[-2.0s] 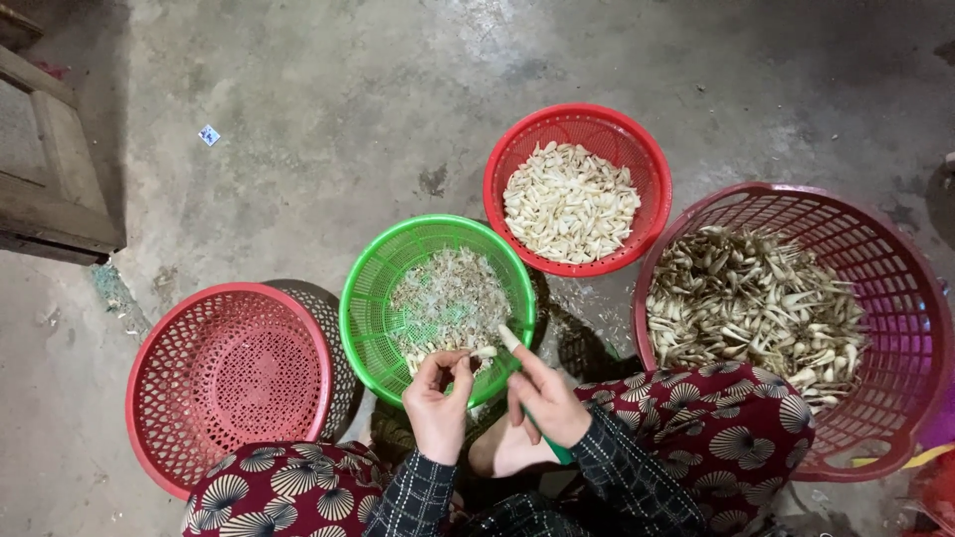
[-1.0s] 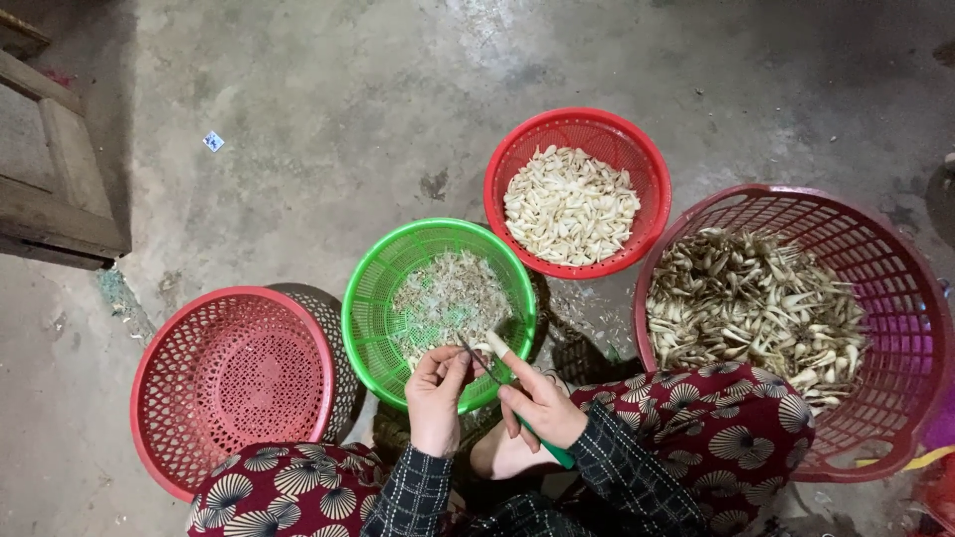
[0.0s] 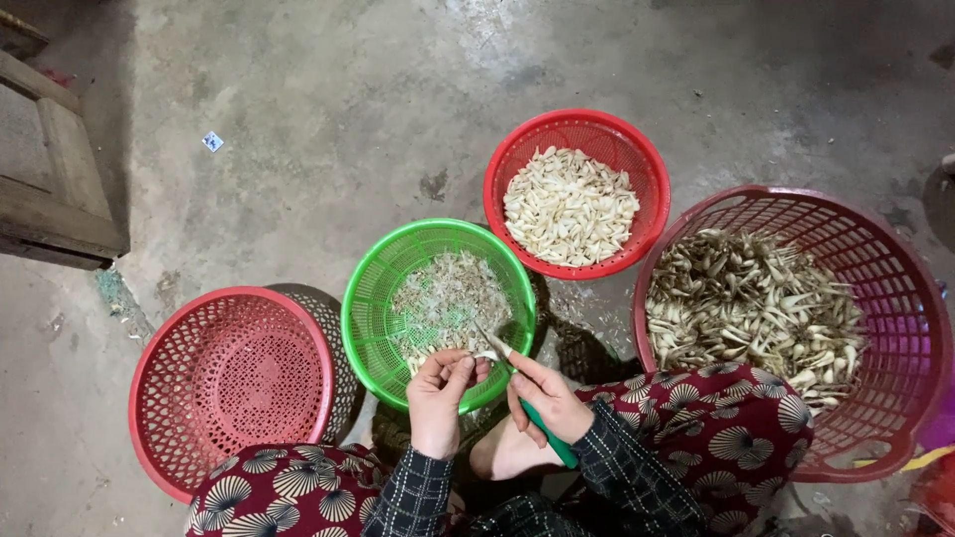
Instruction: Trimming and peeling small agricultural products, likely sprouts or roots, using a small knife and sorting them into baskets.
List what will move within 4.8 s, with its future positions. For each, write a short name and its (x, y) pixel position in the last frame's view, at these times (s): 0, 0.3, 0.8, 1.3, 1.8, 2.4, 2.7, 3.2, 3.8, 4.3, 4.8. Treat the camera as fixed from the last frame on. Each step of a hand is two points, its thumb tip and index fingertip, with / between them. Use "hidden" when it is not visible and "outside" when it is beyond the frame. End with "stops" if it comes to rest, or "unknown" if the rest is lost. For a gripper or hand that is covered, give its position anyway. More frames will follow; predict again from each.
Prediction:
green-handled knife: (524, 397) (518, 400) (522, 406) (535, 399) (522, 404) (523, 403) (519, 397) (505, 396) (522, 387) (511, 393) (509, 393)
right hand: (516, 380)/(498, 349) (506, 391)/(491, 349) (509, 392)/(495, 338) (520, 369)/(507, 326) (511, 385)/(496, 345) (510, 386)/(497, 339) (509, 384)/(496, 346) (499, 403)/(492, 339) (513, 383)/(500, 345) (503, 394)/(490, 345) (502, 396)/(487, 358)

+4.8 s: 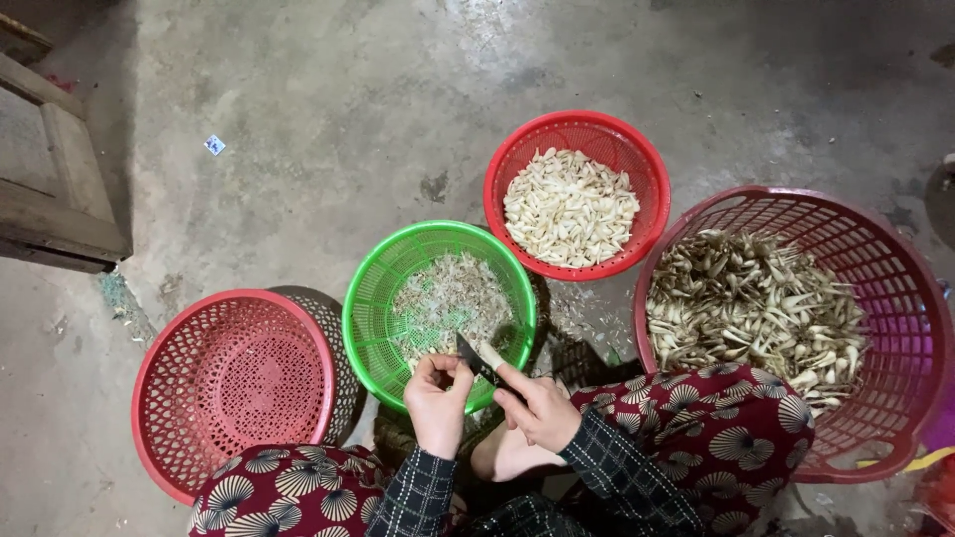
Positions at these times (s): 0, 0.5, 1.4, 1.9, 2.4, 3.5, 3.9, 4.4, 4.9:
green-handled knife: (509, 394) (503, 395) (507, 394) (506, 397) (529, 403) (524, 402) (523, 404) (514, 403) (525, 402)
right hand: (502, 396)/(487, 359) (501, 401)/(493, 339) (501, 395)/(487, 348) (502, 399)/(490, 343) (516, 377)/(502, 341) (511, 381)/(498, 339) (512, 382)/(496, 349) (502, 392)/(496, 335) (515, 379)/(498, 345)

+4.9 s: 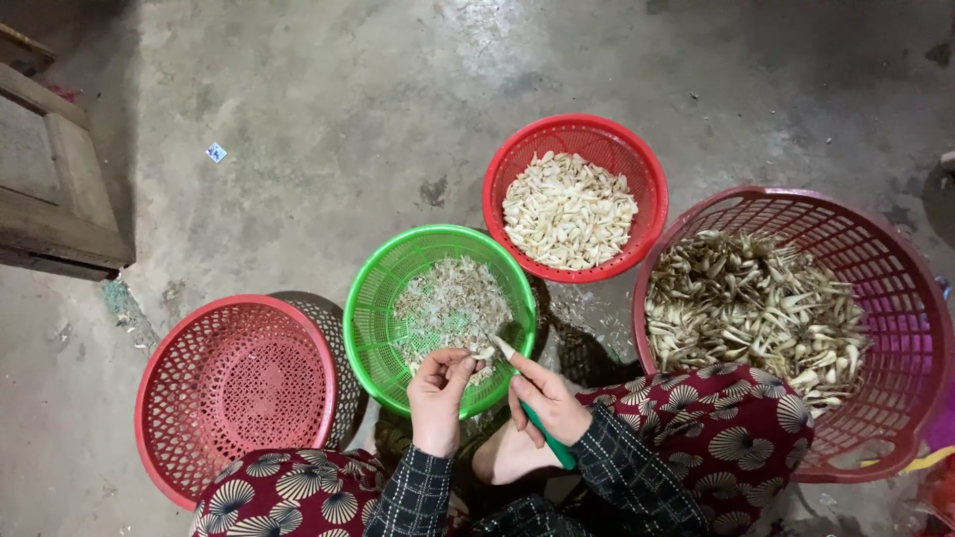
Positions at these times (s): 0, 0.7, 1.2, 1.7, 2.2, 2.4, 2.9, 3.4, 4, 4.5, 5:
green-handled knife: (527, 404) (524, 405) (528, 403) (524, 398) (575, 409) (568, 412) (569, 415) (503, 442) (485, 441) (474, 425) (474, 454)
handful of small pale bulbs: hidden hidden hidden hidden hidden hidden hidden (453, 380) (394, 396) (376, 393) (389, 407)
left hand: (472, 366)/(466, 355) (468, 364)/(465, 354) (473, 362)/(475, 355) (488, 369)/(484, 365) (492, 305)/(486, 307) (469, 384)/(476, 365) (463, 340)/(462, 332) (439, 367)/(446, 355) (393, 418)/(394, 377) (388, 400)/(387, 381) (390, 415)/(393, 404)
right hand: (516, 381)/(499, 348) (514, 391)/(500, 340) (518, 378)/(504, 343) (516, 396)/(502, 352) (573, 366)/(582, 322) (561, 368)/(567, 324) (558, 393)/(555, 340) (500, 456)/(489, 363) (478, 417)/(441, 376) (458, 413)/(438, 362) (451, 439)/(423, 395)

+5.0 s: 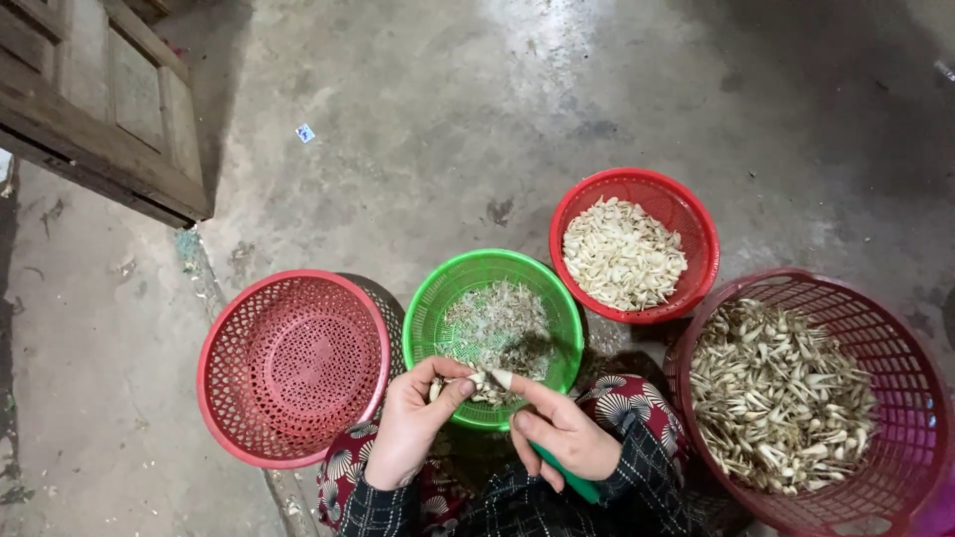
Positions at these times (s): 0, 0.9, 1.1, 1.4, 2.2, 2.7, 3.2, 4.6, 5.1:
green-handled knife: (537, 436) (529, 419) (529, 419) (528, 418) (526, 417) (514, 413) (518, 416) (524, 404) (519, 414)
right hand: (519, 419)/(493, 376) (519, 412)/(493, 371) (517, 412)/(494, 369) (518, 411)/(498, 372) (514, 405)/(506, 342) (500, 413)/(510, 334) (510, 412)/(503, 343) (515, 403)/(495, 348) (511, 410)/(494, 355)

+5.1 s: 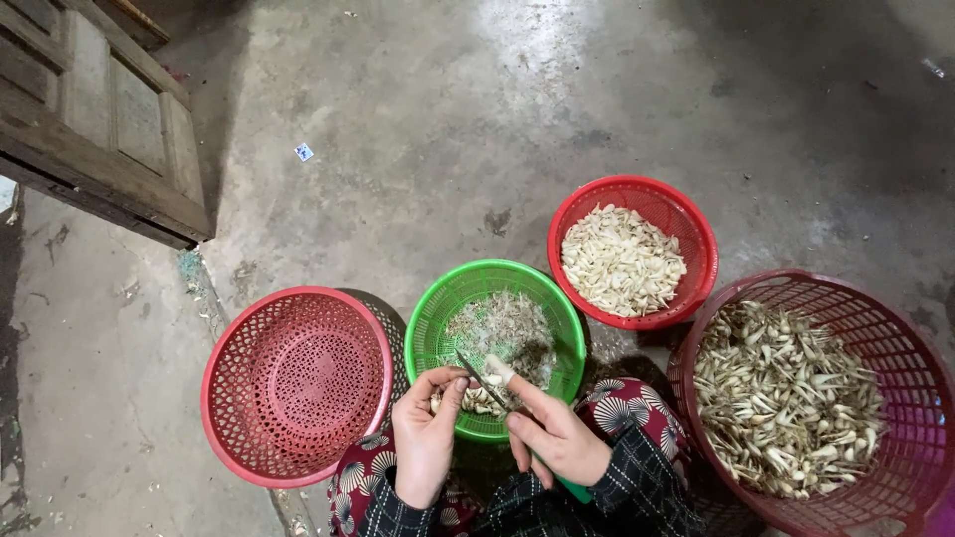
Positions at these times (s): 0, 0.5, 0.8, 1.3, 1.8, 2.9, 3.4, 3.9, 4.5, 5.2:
green-handled knife: (521, 424) (517, 423) (521, 432) (531, 424) (518, 424) (538, 404) (524, 422) (528, 422) (528, 411) (531, 414)
right hand: (513, 420)/(495, 365) (508, 426)/(500, 353) (505, 424)/(504, 351) (519, 412)/(500, 357) (507, 426)/(505, 349) (524, 397)/(513, 340) (513, 414)/(503, 352) (517, 415)/(501, 357) (516, 409)/(499, 352) (521, 408)/(504, 364)

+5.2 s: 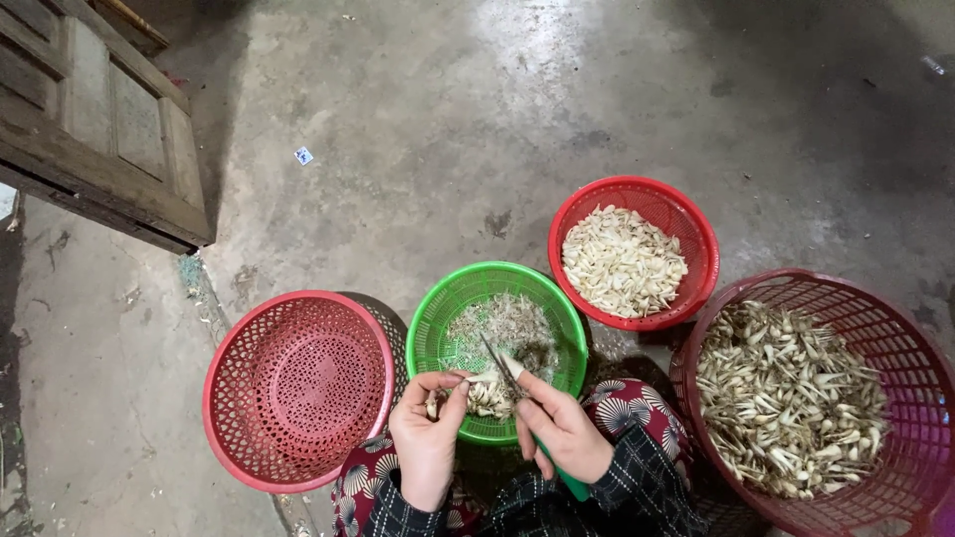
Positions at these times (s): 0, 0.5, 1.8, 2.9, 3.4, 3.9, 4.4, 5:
green-handled knife: (531, 416) (532, 418) (534, 408) (562, 403) (641, 410) (552, 413) (543, 420) (544, 421)
left hand: (465, 395)/(459, 383) (467, 396)/(460, 384) (467, 394)/(458, 382) (521, 381)/(530, 354) (601, 287)/(613, 281) (504, 381)/(517, 364) (486, 386)/(490, 373) (488, 388)/(490, 379)
right hand: (521, 410)/(504, 367) (521, 410)/(505, 367) (522, 402)/(511, 346) (555, 412)/(542, 359) (639, 384)/(638, 330) (547, 411)/(535, 350) (535, 410)/(514, 367) (533, 412)/(513, 365)

